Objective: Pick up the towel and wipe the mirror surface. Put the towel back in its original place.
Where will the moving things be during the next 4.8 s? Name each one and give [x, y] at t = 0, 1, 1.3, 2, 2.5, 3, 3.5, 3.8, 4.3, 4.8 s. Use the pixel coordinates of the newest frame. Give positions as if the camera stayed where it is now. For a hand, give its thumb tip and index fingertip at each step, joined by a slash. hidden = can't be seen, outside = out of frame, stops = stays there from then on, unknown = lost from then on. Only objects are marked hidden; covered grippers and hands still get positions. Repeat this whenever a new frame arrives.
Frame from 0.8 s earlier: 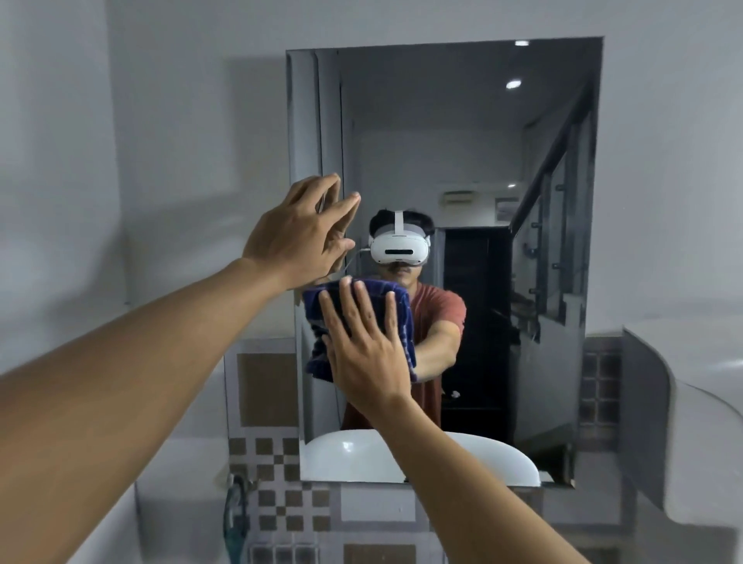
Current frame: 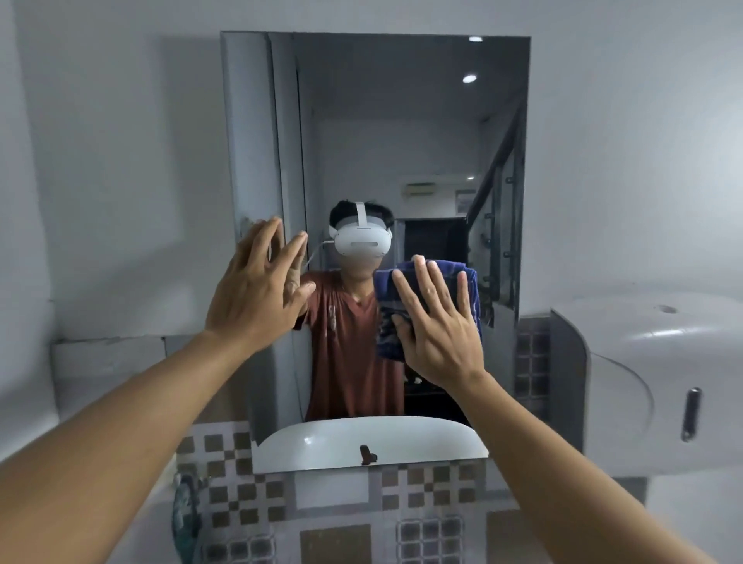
blue plaid towel: [426, 312] [405, 394] [332, 385] [423, 403] [467, 450] [358, 433] [290, 447] [256, 478] [199, 501] [85, 479]
left hand: [308, 285]/[296, 233] [299, 277]/[289, 225] [294, 282]/[286, 230] [296, 317]/[292, 270] [295, 316]/[289, 271] [285, 315]/[283, 271] [274, 316]/[282, 274] [239, 327]/[255, 296] [187, 456]/[201, 456] [73, 401]/[89, 401]
right hand: [402, 315]/[403, 271] [381, 391]/[392, 353] [303, 384]/[308, 344] [391, 409]/[396, 362] [442, 451]/[454, 408] [325, 445]/[322, 403] [260, 474]/[242, 442] [222, 497]/[224, 471] [186, 495]/[192, 428] [150, 429]/[143, 417]

